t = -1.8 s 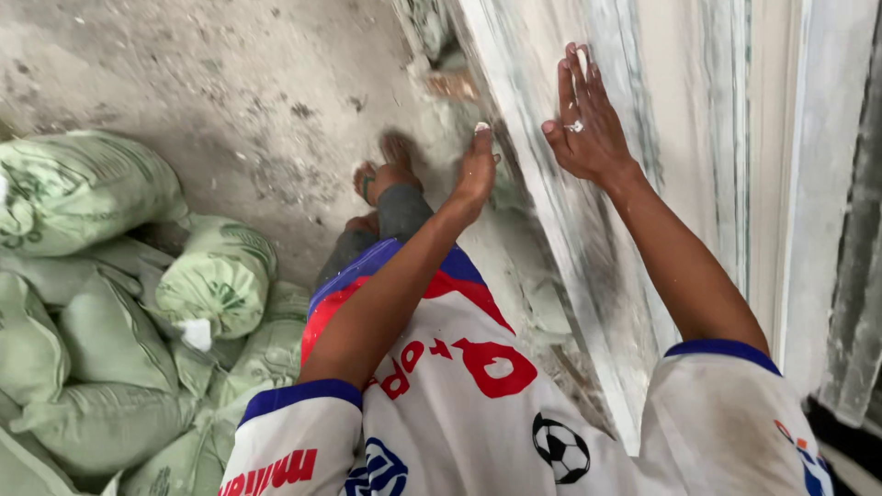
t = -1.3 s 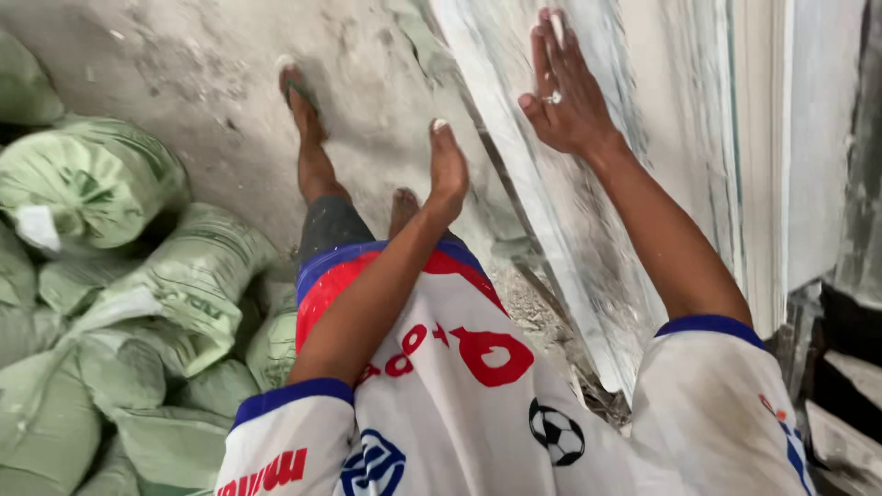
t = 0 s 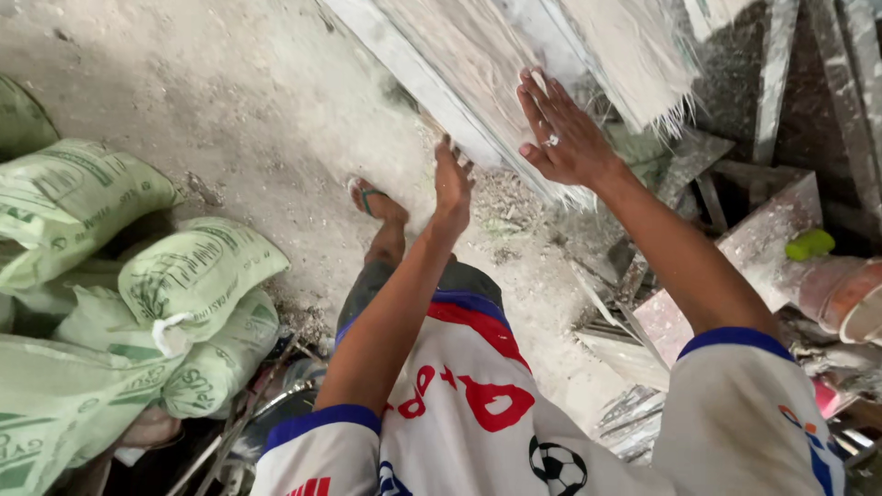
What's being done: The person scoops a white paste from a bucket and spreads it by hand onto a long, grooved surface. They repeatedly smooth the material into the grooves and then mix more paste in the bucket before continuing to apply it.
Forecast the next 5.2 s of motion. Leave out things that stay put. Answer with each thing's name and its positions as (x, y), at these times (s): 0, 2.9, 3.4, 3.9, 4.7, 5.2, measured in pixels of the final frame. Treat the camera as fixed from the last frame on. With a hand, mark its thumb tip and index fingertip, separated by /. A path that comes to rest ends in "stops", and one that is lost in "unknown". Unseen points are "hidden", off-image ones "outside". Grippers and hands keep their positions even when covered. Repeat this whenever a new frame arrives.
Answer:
left hand: (433, 143)/(442, 136) outside unknown

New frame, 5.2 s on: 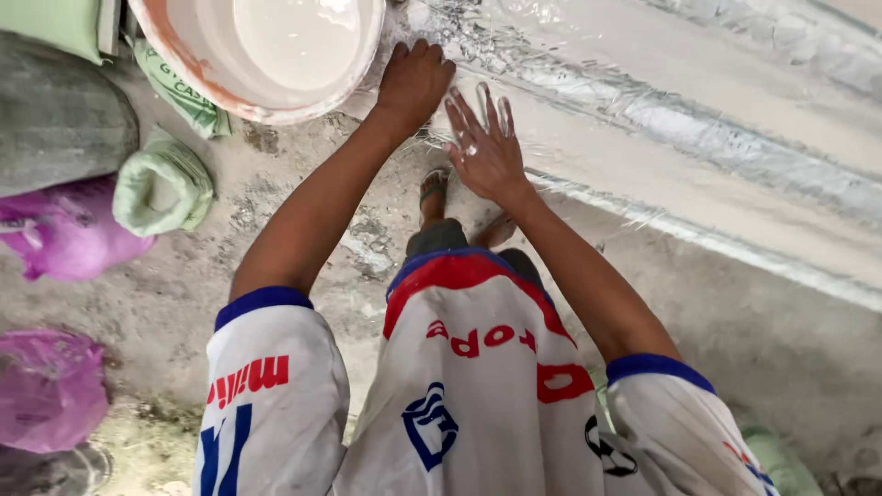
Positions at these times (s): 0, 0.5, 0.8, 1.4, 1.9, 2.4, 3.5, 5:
left hand: (425, 84)/(440, 73) (383, 89)/(458, 58) (460, 73)/(523, 87) (719, 184)/(755, 183) outside outside outside outside
right hand: (446, 143)/(447, 98) (480, 118)/(501, 83) (574, 154)/(606, 126) (746, 225)/(784, 211) outside outside outside outside

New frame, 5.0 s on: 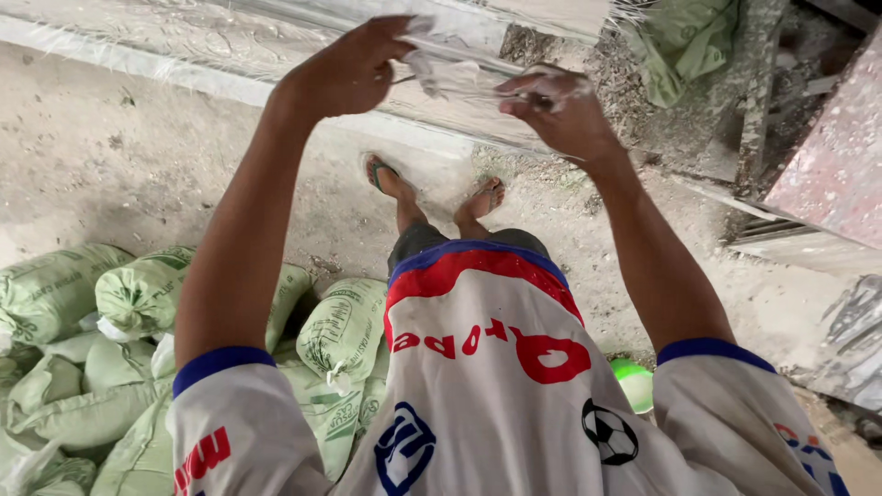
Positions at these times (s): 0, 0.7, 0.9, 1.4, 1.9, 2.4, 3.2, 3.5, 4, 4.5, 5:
clump of plaster-soaked white fibers: (462, 76) hidden hidden hidden (597, 144) (534, 134) (578, 117) (582, 117) (579, 121) (579, 122) hidden
left hand: (383, 63)/(428, 69) (381, 56)/(386, 50) (415, 53)/(420, 46) (584, 127)/(614, 102) (570, 125)/(578, 101) (532, 132)/(529, 140) (374, 80)/(368, 75) (538, 151)/(526, 124) (488, 130)/(470, 111) (541, 185)/(550, 165) (527, 186)/(513, 158)
right hand: (503, 103)/(502, 95) (591, 125)/(565, 110) (610, 105)/(603, 95) (608, 107)/(614, 91) (581, 127)/(581, 135) (631, 133)/(629, 125) (549, 123)/(546, 109) (551, 127)/(560, 121) (549, 126)/(563, 118) (550, 129)/(557, 121) (548, 141)/(553, 105)

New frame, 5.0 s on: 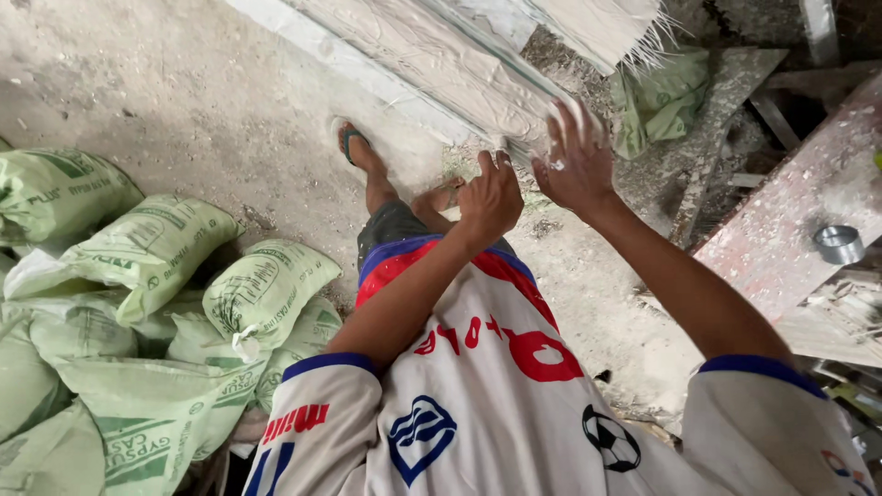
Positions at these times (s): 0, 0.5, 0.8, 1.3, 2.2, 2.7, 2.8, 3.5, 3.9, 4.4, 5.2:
left hand: (506, 189)/(499, 158) (420, 100)/(427, 110) (480, 146)/(487, 126) (434, 128)/(431, 113) (331, 62)/(337, 43) outside outside outside outside outside outside
right hand: (536, 152)/(550, 119) (436, 87)/(442, 27) (488, 72)/(490, 15) (437, 80)/(426, 31) (406, 75)/(386, 11) outside outside outside outside outside outside

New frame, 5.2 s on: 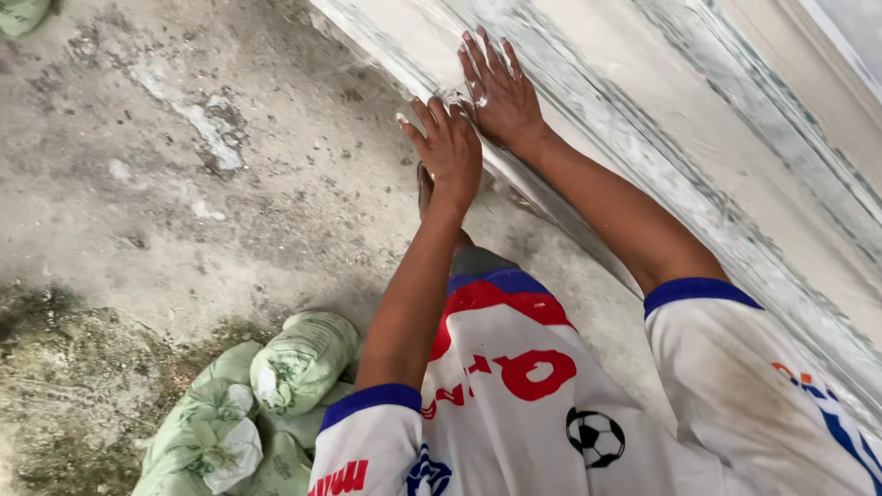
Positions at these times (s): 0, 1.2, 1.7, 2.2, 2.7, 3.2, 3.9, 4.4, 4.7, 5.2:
left hand: (464, 124)/(453, 105) outside outside outside outside outside outside (648, 90)/(673, 97) (726, 183)/(750, 193) (829, 311)/(866, 318)
right hand: (463, 90)/(459, 44) outside outside outside outside outside outside (588, 87)/(637, 78) (673, 198)/(726, 189) (847, 339)/outside

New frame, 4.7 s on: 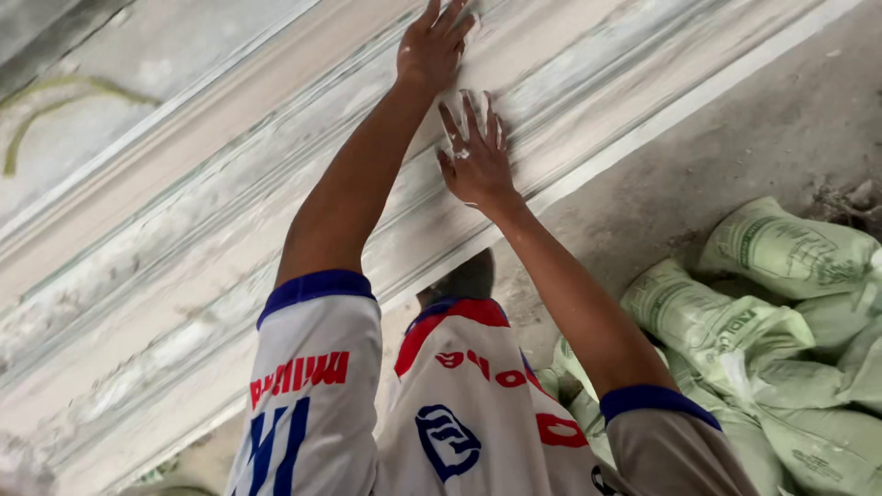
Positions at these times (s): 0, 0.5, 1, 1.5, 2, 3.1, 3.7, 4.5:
left hand: (453, 55)/(472, 26) outside outside outside outside outside outside outside
right hand: (438, 150)/(441, 101) outside outside outside outside outside outside outside

